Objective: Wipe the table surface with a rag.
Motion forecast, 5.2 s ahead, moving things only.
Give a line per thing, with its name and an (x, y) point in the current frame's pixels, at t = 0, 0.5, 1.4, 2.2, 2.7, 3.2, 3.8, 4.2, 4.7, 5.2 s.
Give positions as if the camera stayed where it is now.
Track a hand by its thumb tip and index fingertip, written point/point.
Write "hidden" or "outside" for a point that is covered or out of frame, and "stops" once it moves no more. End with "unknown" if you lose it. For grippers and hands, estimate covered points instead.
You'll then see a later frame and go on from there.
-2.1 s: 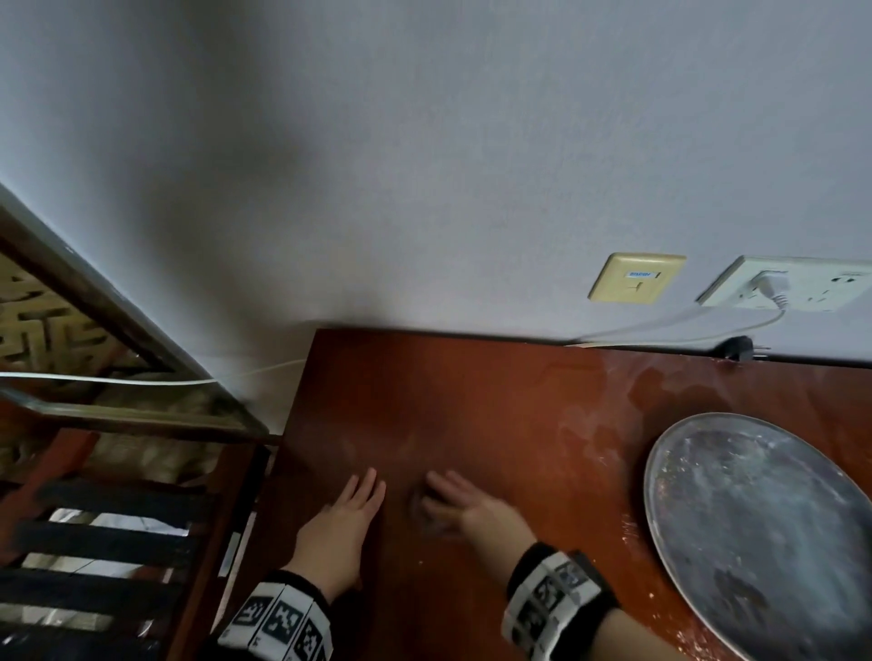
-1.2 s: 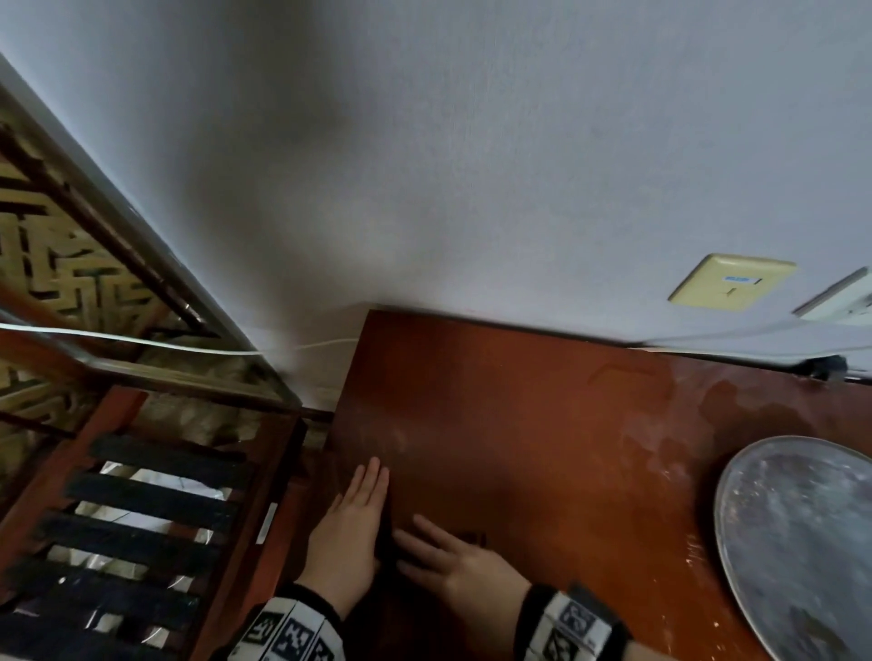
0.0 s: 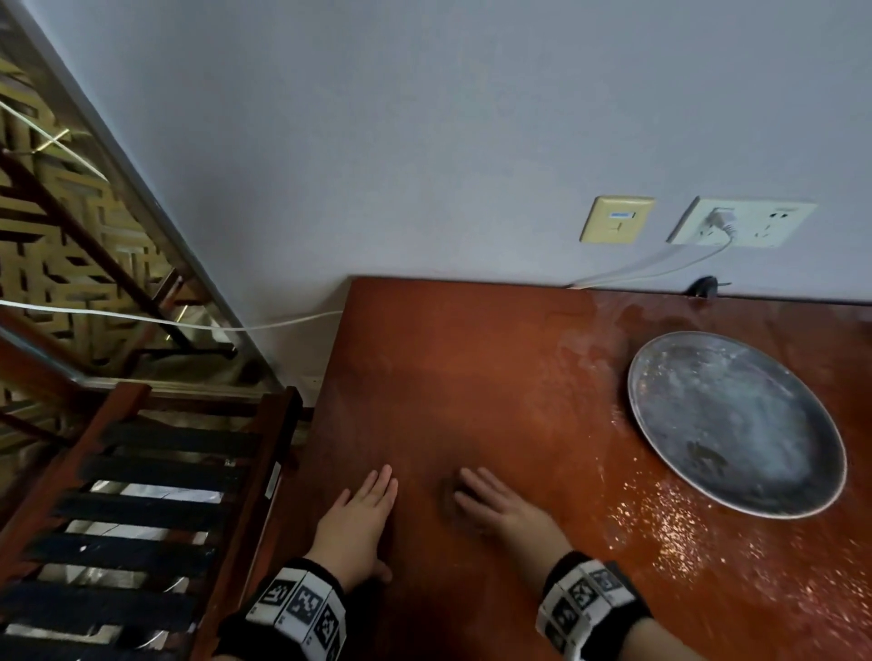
dark brown rag: (467, 502) (476, 501) (589, 496) (602, 561) (566, 596) (566, 596) (566, 596) (585, 595) (610, 594) (635, 593)
round metal tray: (736, 424) (736, 424) (736, 424) (736, 424) (723, 424) (712, 419) (500, 359) (441, 339) (434, 336) (434, 336)
left hand: (394, 566)/(398, 464) (407, 586)/(401, 481) (460, 544)/(459, 482) (559, 530)/(544, 459) (679, 449)/(642, 384) (669, 460)/(635, 378) (461, 415)/(418, 347) (399, 391)/(363, 334) (462, 426)/(461, 361) (574, 528)/(579, 452)
right hand: (499, 538)/(455, 511) (515, 536)/(472, 490) (634, 538)/(605, 480) (660, 600)/(645, 568) (785, 499)/(828, 440) (784, 490)/(807, 420) (559, 400)/(565, 339) (494, 374)/(501, 321) (576, 432)/(581, 392) (672, 622)/(667, 554)

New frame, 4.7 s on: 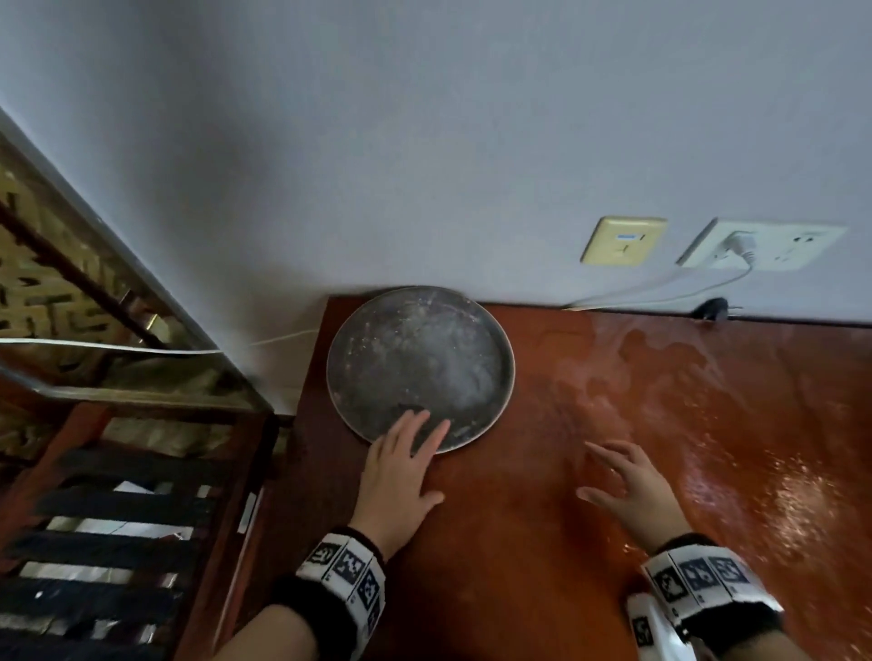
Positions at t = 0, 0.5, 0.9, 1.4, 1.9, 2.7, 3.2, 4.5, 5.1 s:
dark brown rag: (603, 623) (629, 622) (575, 589) (507, 542) (516, 534) (533, 388) (553, 352) (589, 359) (579, 411)
left hand: (448, 485)/(447, 410) (571, 602)/(577, 511) (570, 602)/(577, 511) (558, 596)/(535, 492) (555, 518)/(538, 444) (579, 471)/(539, 388) (598, 431)/(556, 359) (594, 430)/(560, 365) (592, 431)/(558, 368)
right hand: (574, 488)/(581, 439) outside/(674, 635) outside/(646, 627) (625, 620)/(598, 623) (629, 578)/(610, 585) (609, 391)/(577, 357) (615, 354)/(604, 317) (652, 361)/(630, 336) (669, 414)/(641, 374)

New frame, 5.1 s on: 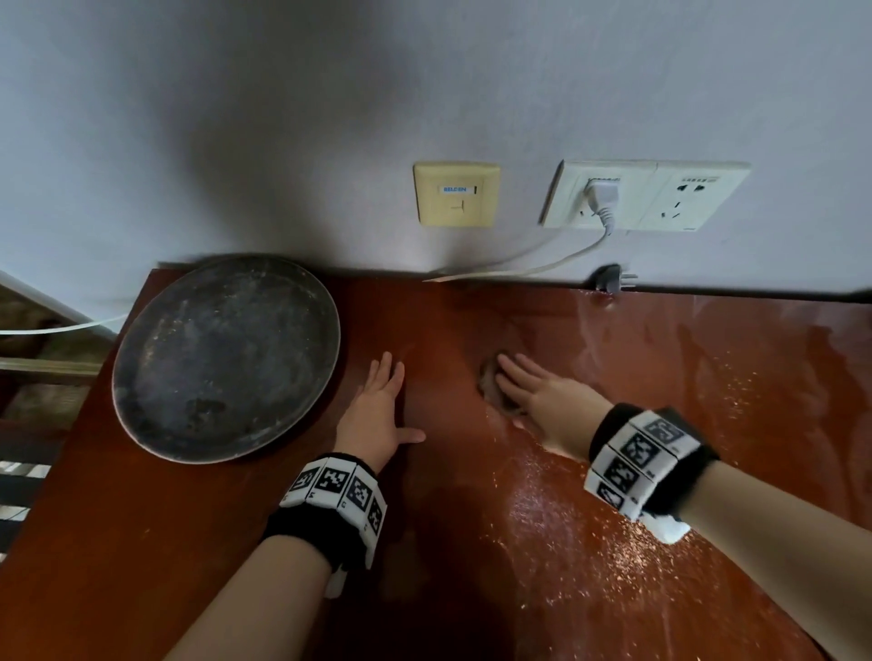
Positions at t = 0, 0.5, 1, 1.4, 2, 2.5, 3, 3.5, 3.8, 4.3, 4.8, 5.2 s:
dark brown rag: (501, 384) (474, 434) (470, 473) (508, 441) (502, 528) (495, 553) (521, 533) (528, 589) outside outside outside outside
left hand: (424, 430)/(398, 354) (426, 435)/(401, 364) (456, 537)/(432, 420) (446, 569)/(429, 451) (436, 642)/(429, 511) outside/(414, 568) outside/(341, 639) outside/(356, 647) outside/(357, 648) outside outside outside
right hand: (512, 412)/(491, 362) (506, 456)/(460, 417) (494, 497)/(457, 455) (523, 461)/(497, 419) (518, 553)/(489, 502) (532, 595)/(487, 528) (551, 569)/(515, 502) (566, 624)/(515, 555) outside outside outside outside/(382, 626)

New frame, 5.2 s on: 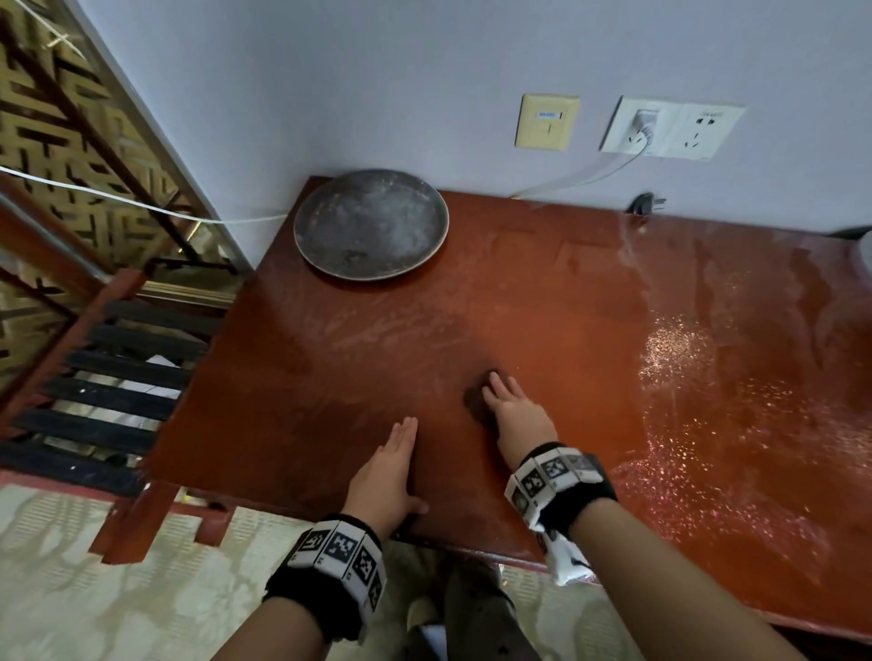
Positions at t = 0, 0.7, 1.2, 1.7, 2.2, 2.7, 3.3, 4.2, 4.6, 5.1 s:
dark brown rag: (484, 401) (482, 484) (524, 497) (604, 507) (653, 523) (660, 504) (639, 493) (694, 530) (631, 468) (630, 423)
left hand: (431, 498)/(414, 403) (430, 500)/(411, 409) (428, 502)/(409, 416) (424, 504)/(405, 416) (475, 502)/(493, 458) (729, 555)/(699, 524) (652, 522)/(663, 481) (693, 554)/(690, 501) (639, 461)/(630, 408) (635, 421)/(642, 375)
right hand: (512, 410)/(481, 374) (491, 520)/(465, 472) (554, 531)/(517, 470) (619, 604)/(593, 509) (695, 644)/(648, 538) (762, 554)/(765, 479) (735, 544)/(713, 447) (735, 544)/(714, 447) (737, 544)/(715, 447) (737, 532)/(724, 434)

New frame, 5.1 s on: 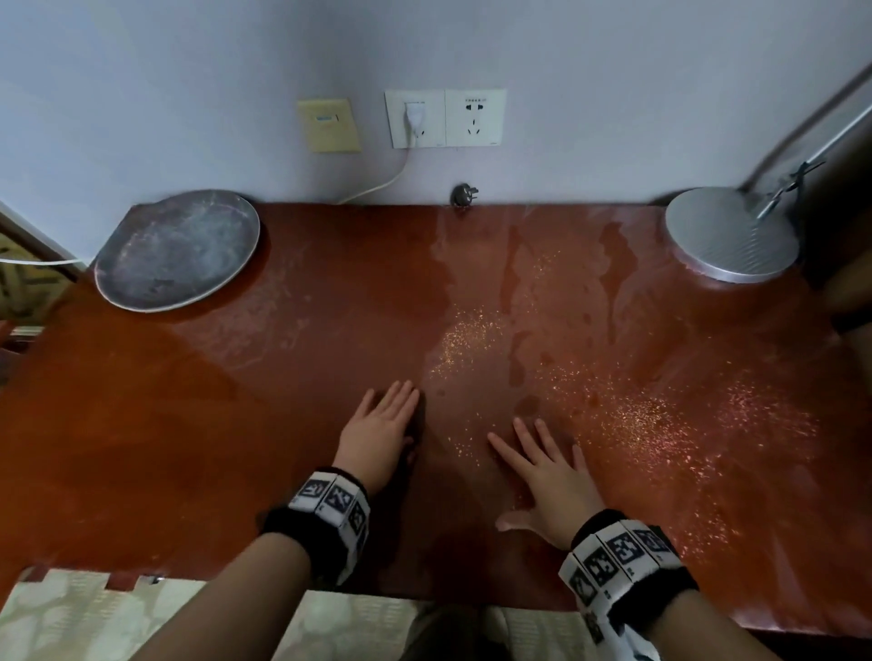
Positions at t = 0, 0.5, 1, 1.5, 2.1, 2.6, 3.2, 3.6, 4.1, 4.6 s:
dark brown rag: (405, 425) (399, 406) (422, 394) (419, 352) (424, 325) (405, 303) (421, 309) (482, 338) (490, 333) (461, 326)
left hand: (410, 423)/(418, 374) (407, 400)/(428, 361) (406, 429)/(438, 397) (421, 350)/(434, 311) (421, 327)/(435, 290) (406, 304)/(410, 273) (427, 306)/(425, 272) (479, 340)/(465, 283) (408, 322)/(411, 288) (416, 307)/(412, 270)
right hand: (494, 524)/(492, 425) (501, 455)/(493, 370) (501, 440)/(492, 364) (497, 398)/(484, 325) (496, 399)/(486, 328) (494, 399)/(486, 327) (494, 398)/(491, 318) (487, 361)/(478, 313) (504, 404)/(490, 380) (469, 341)/(458, 346)

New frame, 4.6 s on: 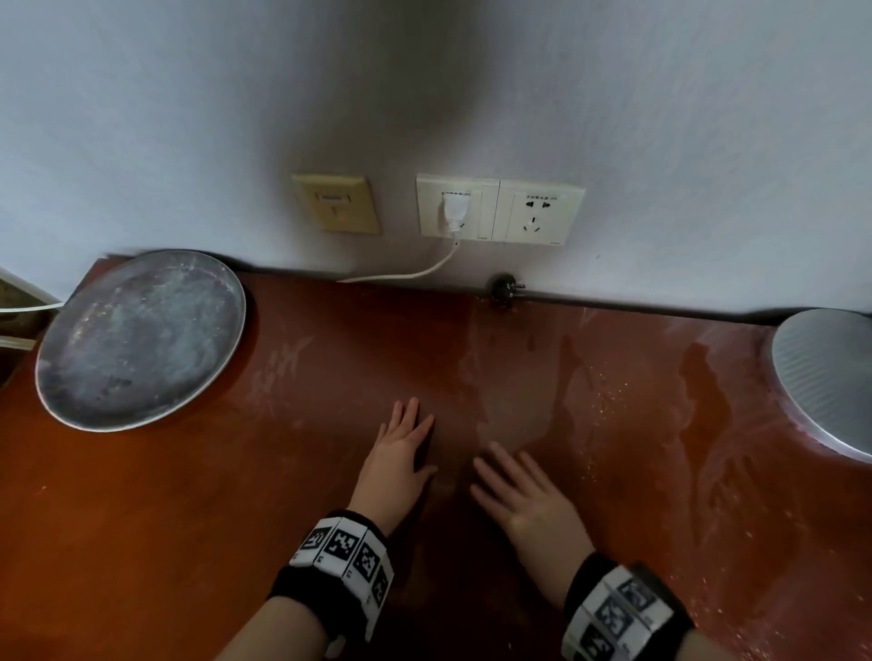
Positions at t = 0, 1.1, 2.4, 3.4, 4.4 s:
dark brown rag: (493, 493) (520, 367) (479, 313) (547, 320) (561, 340)
left hand: (436, 456)/(433, 398) (444, 434)/(432, 361) (451, 434)/(431, 358) stops
right hand: (505, 528)/(487, 517) (537, 389)/(507, 347) (470, 320)/(468, 306) (549, 337)/(530, 298) (580, 353)/(549, 310)

